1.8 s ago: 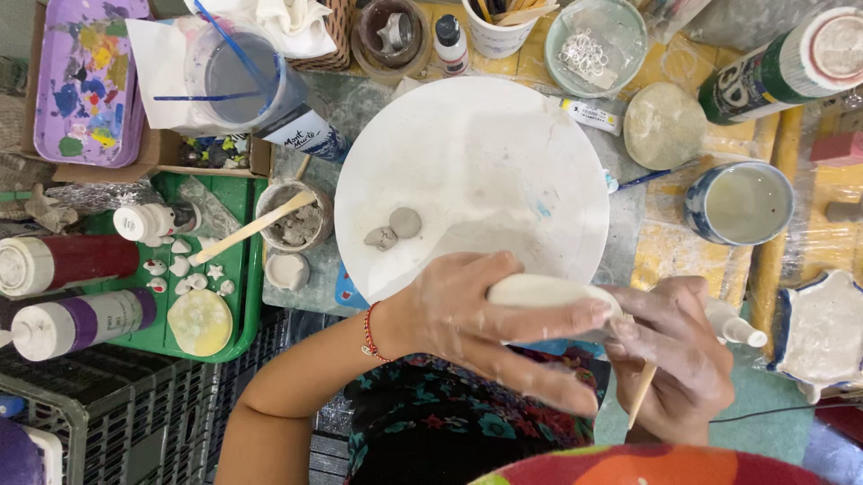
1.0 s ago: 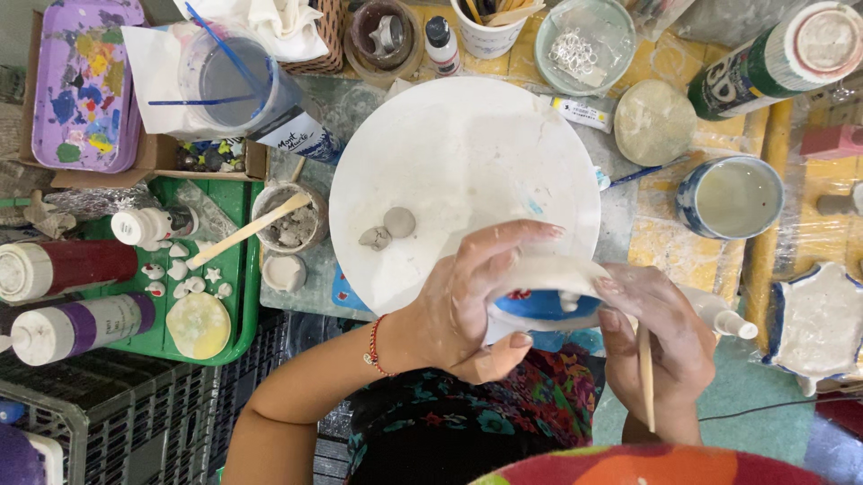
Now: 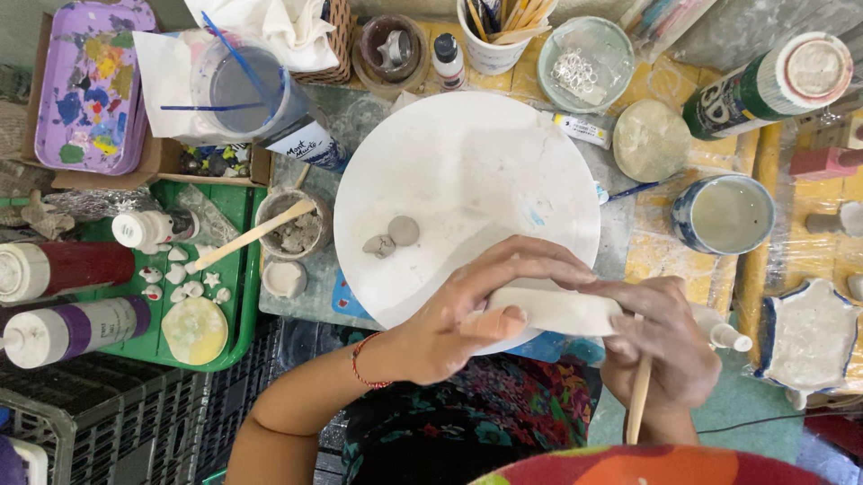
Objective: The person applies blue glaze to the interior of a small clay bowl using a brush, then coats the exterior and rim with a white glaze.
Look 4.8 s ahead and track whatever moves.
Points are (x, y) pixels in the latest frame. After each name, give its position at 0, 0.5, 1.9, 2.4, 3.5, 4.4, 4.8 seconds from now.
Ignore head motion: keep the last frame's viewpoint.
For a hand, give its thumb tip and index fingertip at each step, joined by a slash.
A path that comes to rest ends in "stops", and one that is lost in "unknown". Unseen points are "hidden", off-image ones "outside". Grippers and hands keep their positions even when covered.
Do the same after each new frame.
small white clay bowl with blue interior: (556, 309) (539, 282) (481, 262) (473, 253) (471, 286) (453, 288) (451, 285)
wooden sculpting tool: (638, 397) (641, 311) (606, 235) (606, 235) (834, 272) (598, 270) (591, 268)
left hand: (524, 322)/(571, 289) (519, 242)/(584, 228) (455, 241)/(486, 225) (423, 230)/(459, 206) (427, 288)/(459, 253) (410, 300)/(440, 270) (410, 297)/(437, 267)
right hand: (605, 313)/(604, 309) (603, 267)/(631, 230) (664, 359)/(682, 325) (590, 295)/(615, 268) outside/(862, 309) (634, 295)/(635, 284) (626, 290)/(630, 283)

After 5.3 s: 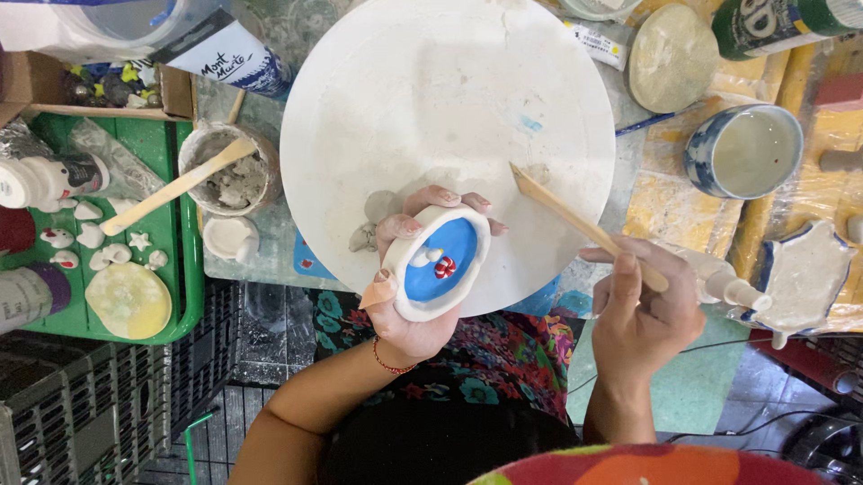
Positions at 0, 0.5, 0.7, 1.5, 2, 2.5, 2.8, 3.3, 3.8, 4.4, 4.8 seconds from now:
small white clay bowl with blue interior: (440, 261) (442, 261) (441, 260) (443, 259) (443, 258) (452, 260) (455, 260) (452, 260) (470, 260) (460, 260) (455, 269)
wooden sculpting tool: (588, 228) (626, 225) (593, 232) (587, 237) (573, 254) (579, 216) (591, 180) (580, 243) (599, 181) (581, 202) (578, 203)
round white turntable: (448, 154) (448, 154) (448, 154) (448, 154) (448, 154) (448, 154) (448, 154) (448, 154) (433, 142) (438, 141) (436, 151)
left hand: (385, 278)/(423, 240) (387, 278)/(424, 241) (383, 278)/(424, 239) (383, 275)/(423, 239) (380, 279)/(425, 237) (392, 293)/(443, 234) (392, 293)/(447, 239) (394, 286)/(444, 238) (423, 277)/(468, 241) (403, 284)/(454, 240) (395, 296)/(450, 245)
right hand: (636, 253)/(633, 244) (662, 257)/(657, 249) (643, 257)/(641, 256) (593, 270)/(616, 271) (586, 296)/(588, 268) (593, 245)/(601, 230) (604, 208)/(614, 197) (598, 265)/(608, 259) (605, 193)/(616, 192) (585, 220)/(595, 213) (586, 226)/(593, 220)

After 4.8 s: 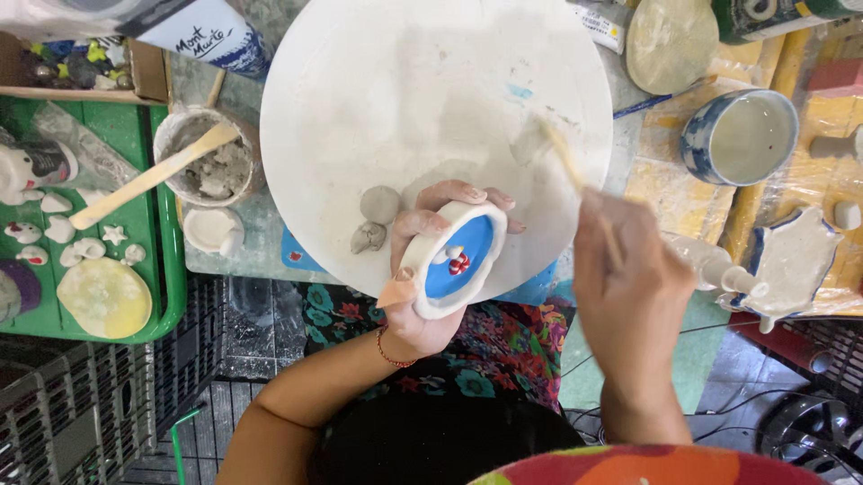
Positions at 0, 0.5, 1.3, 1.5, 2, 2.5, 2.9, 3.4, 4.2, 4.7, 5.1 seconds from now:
small white clay bowl with blue interior: (456, 257) (374, 246) (403, 240) (406, 239) (408, 237) stops
wooden sculpting tool: (583, 189) (583, 299) (520, 317) (521, 316) (526, 283) (526, 308) (537, 279) (546, 275) (852, 229) (765, 185) (734, 281)
left hand: (393, 286)/(451, 232) (293, 253)/(368, 214) (340, 247)/(395, 211) (343, 247)/(396, 210) (349, 245)/(397, 209) (343, 246)/(394, 204) (346, 242)/(396, 203) (340, 241)/(393, 203) (335, 238)/(390, 201) stops
right hand: (589, 213)/(596, 207) (596, 321)/(606, 308) (527, 337)/(531, 320) (529, 335)/(533, 320) (534, 305)/(544, 294) (541, 330)/(548, 320) (544, 305)/(554, 289) (554, 294)/(570, 282) (837, 271)/(838, 257) (769, 197)/(782, 197) (738, 287)/(750, 277)

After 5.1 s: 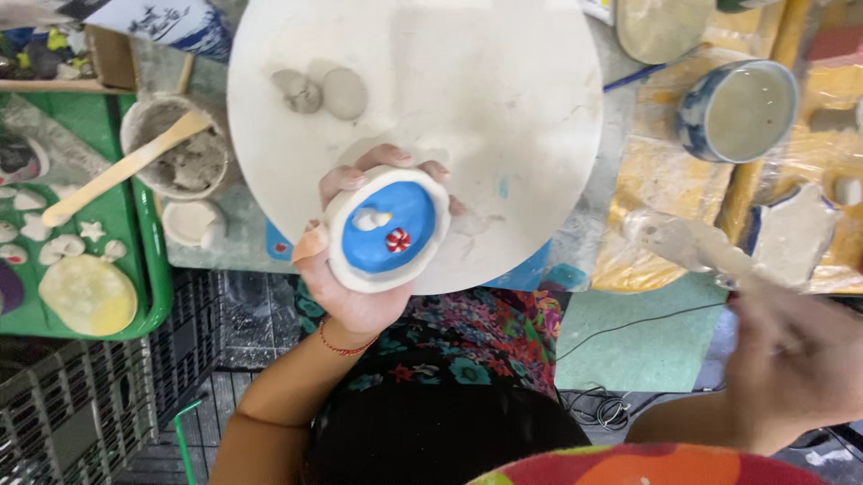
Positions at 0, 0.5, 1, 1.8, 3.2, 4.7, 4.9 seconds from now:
wooden sculpting tool: (728, 269) (553, 250) (557, 246) (553, 242) (536, 260) (557, 251) (558, 252)
right hand: (732, 276)/(744, 265) (575, 268)/(588, 254) (578, 269)/(592, 251) (574, 272)/(588, 254) (551, 299)/(553, 273) (578, 260)/(582, 258) (584, 263)/(590, 262)

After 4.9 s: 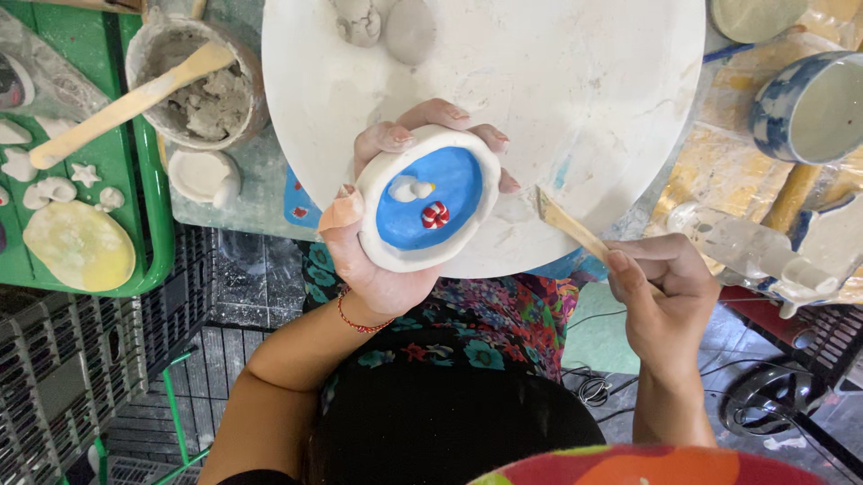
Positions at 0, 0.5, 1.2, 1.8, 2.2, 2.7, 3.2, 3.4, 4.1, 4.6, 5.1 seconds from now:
small white clay bowl with blue interior: (429, 198) (430, 200) (441, 220) (485, 322) (483, 309) (486, 326) (486, 326) (485, 326) (490, 316) (492, 327) (488, 320)
wooden sculpting tool: (593, 244) (609, 242) (639, 248) (619, 267) (619, 270) (598, 275) (596, 272) (595, 273) (636, 286) (601, 278) (581, 285)
left hand: (340, 202)/(411, 154) (346, 203)/(417, 155) (361, 219)/(451, 105) (454, 285)/(584, 256) (450, 273)/(580, 239) (446, 287)/(583, 256) (439, 292)/(581, 249) (440, 291)/(582, 249) (449, 301)/(574, 236) (457, 311)/(581, 256) (444, 300)/(574, 251)
right hand: (621, 257)/(627, 257) (637, 253)/(642, 262) (672, 266)/(668, 269) (656, 283)/(654, 282) (657, 296)/(657, 293) (613, 291)/(621, 307) (608, 283)/(615, 299) (604, 284)/(613, 300) (657, 324)/(667, 307) (625, 306)/(626, 292) (610, 316)/(618, 302)

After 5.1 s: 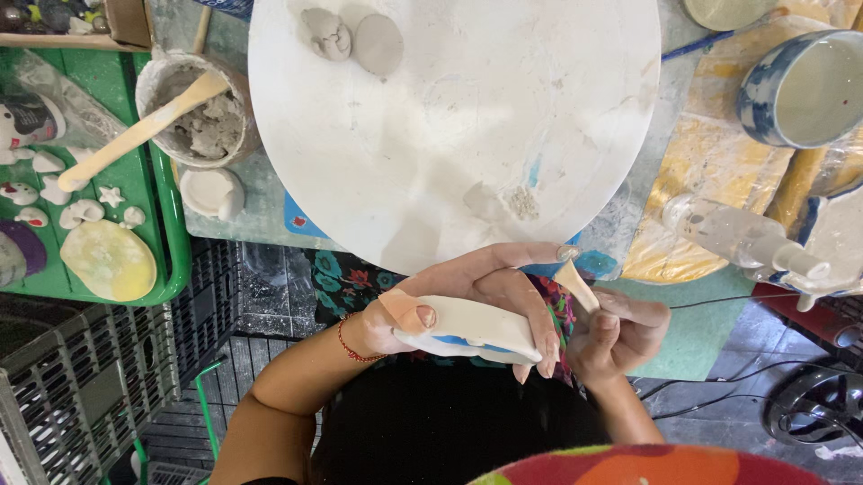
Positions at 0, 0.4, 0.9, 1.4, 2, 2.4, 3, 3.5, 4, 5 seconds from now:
small white clay bowl with blue interior: (471, 330) (448, 309) (510, 311) (599, 327) (593, 311) (584, 309) (576, 309) stops
wooden sculpting tool: (581, 290) (650, 193) (653, 204) stops
left hand: (422, 312)/(557, 259) (394, 293)/(506, 198) (476, 294)/(525, 200) (494, 373)/(545, 241) (502, 314)/(510, 207) (498, 296)/(500, 199) (505, 304)/(516, 210) (506, 314)/(512, 206) (500, 300)/(499, 196) (511, 317)/(525, 212)
right hand: (611, 320)/(620, 306) (638, 254)/(671, 228) (624, 321)/(584, 260) (692, 328)/(670, 264) (682, 308)/(645, 263) (670, 308)/(638, 260) (661, 307)/(633, 259) (657, 309)/(627, 260) (654, 304)/(626, 259) (649, 303)/(622, 258)

